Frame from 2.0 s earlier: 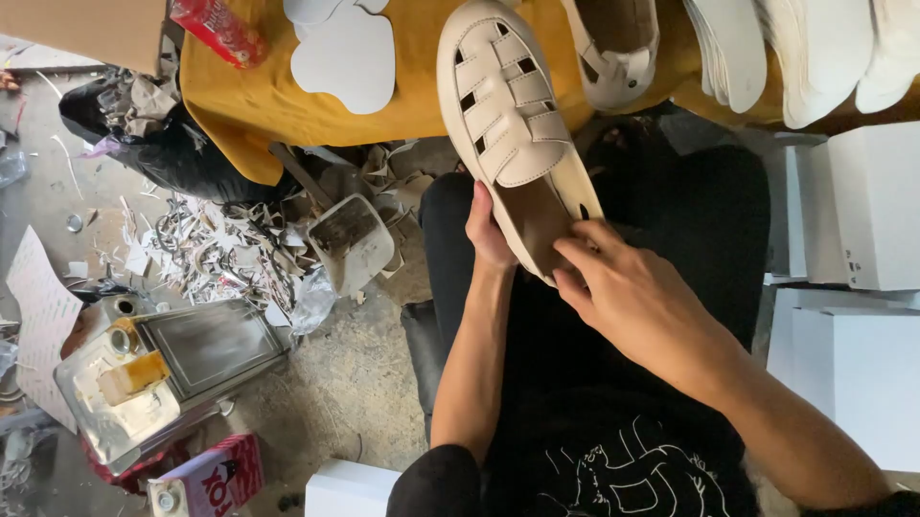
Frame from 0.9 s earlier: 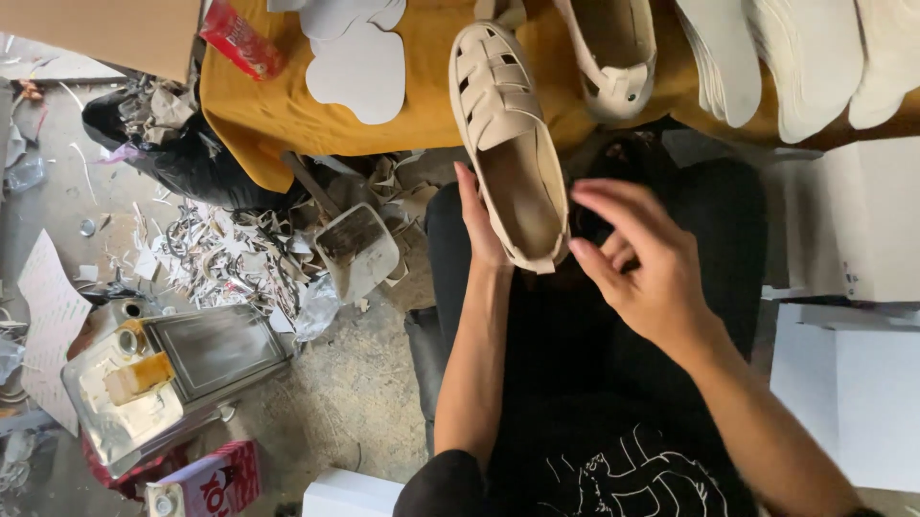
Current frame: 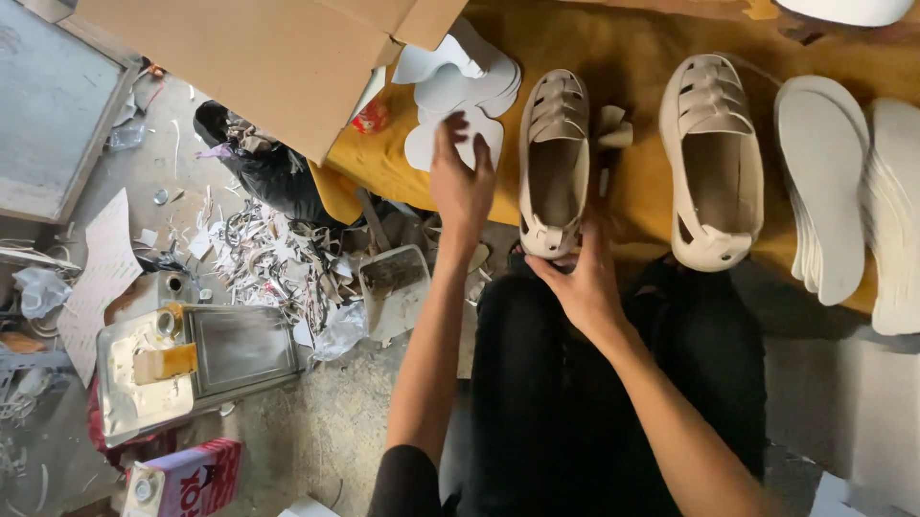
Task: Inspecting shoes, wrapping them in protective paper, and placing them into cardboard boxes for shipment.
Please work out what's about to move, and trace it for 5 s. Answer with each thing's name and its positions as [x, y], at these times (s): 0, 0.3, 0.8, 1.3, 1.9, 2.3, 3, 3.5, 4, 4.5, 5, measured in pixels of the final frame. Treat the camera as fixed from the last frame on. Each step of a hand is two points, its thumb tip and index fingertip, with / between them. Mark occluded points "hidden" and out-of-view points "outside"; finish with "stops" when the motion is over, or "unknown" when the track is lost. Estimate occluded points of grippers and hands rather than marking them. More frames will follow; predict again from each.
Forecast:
beige woven shoe: [555, 161] [554, 148] [554, 148] [554, 148] [554, 148] [554, 148] [554, 148] [550, 150] [551, 155] [531, 419] [533, 406]
curved white paper shoe insert: [436, 57] [441, 50] [433, 56] [588, 250] [635, 387] [562, 162] [555, 164] [559, 170] [552, 154] [530, 434] [554, 418]
left hand: [477, 141]/[465, 114] [419, 76]/[403, 56] [403, 87]/[412, 50] [527, 290]/[540, 278] [589, 423]/[581, 401] [535, 205]/[527, 174] [525, 197]/[528, 177] [535, 205]/[538, 198] [525, 186]/[525, 163] [502, 458]/[494, 427] [504, 437]/[488, 412]
right hand: [529, 255]/[577, 205] [545, 255]/[597, 193] [563, 257]/[622, 205] [599, 323]/[676, 257] [672, 422]/[694, 380] [587, 166]/[605, 173] [577, 181]/[581, 165] [579, 175]/[577, 189] [565, 161]/[583, 152] [554, 464]/[562, 424] [557, 435]/[571, 412]

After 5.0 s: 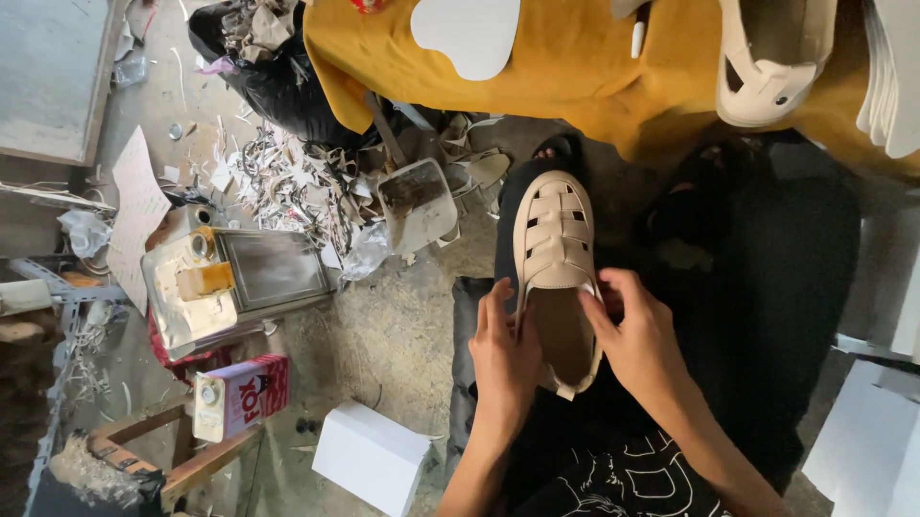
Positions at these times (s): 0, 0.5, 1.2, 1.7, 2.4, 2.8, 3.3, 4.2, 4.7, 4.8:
beige woven shoe: [556, 280] [555, 278] [548, 235] [574, 234] [572, 10] [559, 18] stops
curved white paper shoe insert: [578, 289] [579, 288] hidden hidden outside outside stops
left hand: [528, 309]/[510, 286] [524, 311]/[520, 283] [521, 273]/[520, 255] [557, 284]/[547, 253] [552, 32]/[531, 8] outside outside [808, 17]/outside outside outside
right hand: [581, 302]/[596, 280] [580, 306]/[585, 266] [576, 281]/[588, 248] [610, 276]/[617, 254] [608, 3]/outside [596, 167]/[585, 151] [597, 162]/[585, 145] [874, 17]/[867, 47] outside/[849, 33] outside/[846, 23]

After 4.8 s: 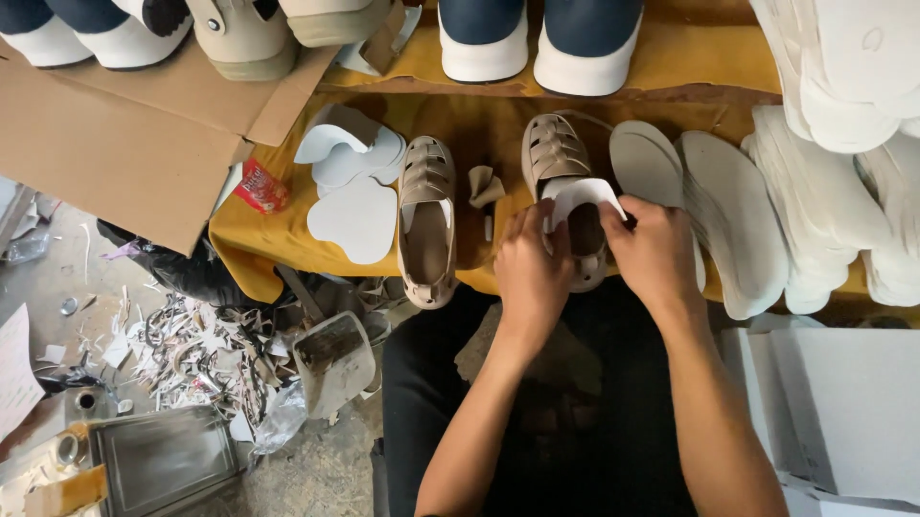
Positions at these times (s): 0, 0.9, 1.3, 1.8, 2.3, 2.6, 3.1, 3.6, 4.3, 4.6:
beige woven shoe: [559, 187] [564, 196] [564, 194] [562, 191] [573, 211] [555, 395] [527, 412] [529, 396] [574, 174] [576, 203]
curved white paper shoe insert: [582, 194] [572, 181] [572, 175] [568, 173] [593, 202] hidden hidden hidden [582, 163] [592, 174]
left hand: [558, 224]/[550, 204] [563, 210]/[540, 183] [542, 202]/[537, 186] [534, 208]/[538, 180] [569, 218]/[542, 205] [504, 376]/[535, 352] [510, 394]/[533, 377] [488, 376]/[537, 369] [511, 372]/[527, 349] [541, 382]/[537, 362]
right hand: [606, 208]/[610, 234] [596, 202]/[604, 186] [594, 196]/[595, 192] [597, 203]/[596, 207] [609, 228]/[607, 234] [574, 420]/[567, 416] [542, 402]/[555, 372] [499, 504]/[544, 419] [537, 246]/[600, 222] [640, 379]/[669, 352]

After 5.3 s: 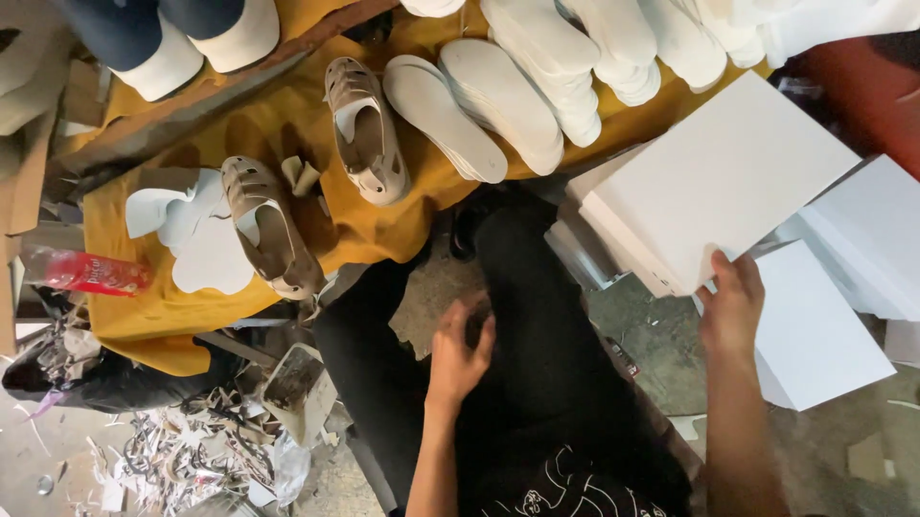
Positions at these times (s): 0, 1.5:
white cardboard shoebox with brown interior: [719, 184] [385, 380]
left hand: [492, 320]/[487, 295] outside/[340, 511]
right hand: [716, 255]/[718, 248] [522, 415]/[515, 375]

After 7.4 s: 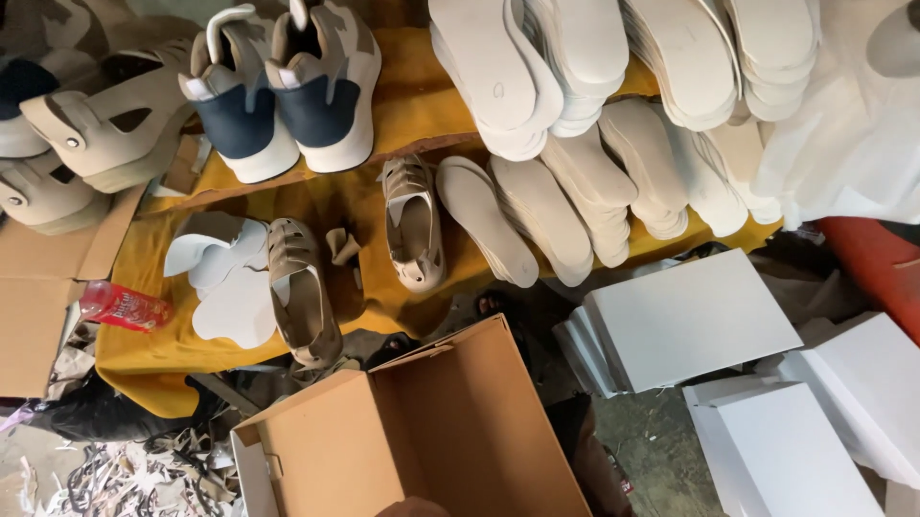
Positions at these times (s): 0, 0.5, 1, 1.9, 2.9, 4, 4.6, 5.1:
white cardboard shoebox with brown interior: hidden [395, 515] [395, 515] [395, 515] [395, 515] [402, 486] [361, 508] [370, 479]
white wrapping paper sheet: hidden hidden [510, 383] [563, 434] [473, 478] [511, 434] [494, 423] [512, 413]

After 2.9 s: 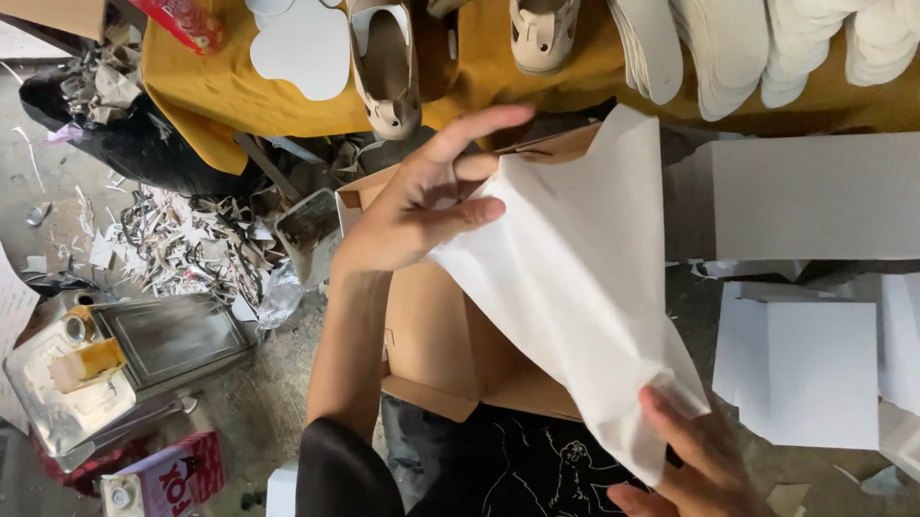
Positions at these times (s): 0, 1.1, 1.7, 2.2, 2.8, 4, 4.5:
white cardboard shoebox with brown interior: [467, 316] [477, 275] [449, 276] [457, 253] stops
white wrapping paper sheet: [589, 273] [614, 253] [601, 235] [613, 235] [566, 262] [645, 207] [571, 221]
left hand: [505, 206]/[525, 117] [352, 207]/[333, 172] [215, 193]/[191, 129] [603, 369]/[594, 322] [634, 355]/[603, 293] [578, 348]/[557, 296] [632, 345]/[644, 278]
right hand: [615, 489]/[639, 436] [648, 351]/[721, 308] [631, 325]/[716, 264] [662, 336]/[717, 268] [607, 388]/[603, 385] [760, 317]/[771, 294] [746, 293]/[746, 239]

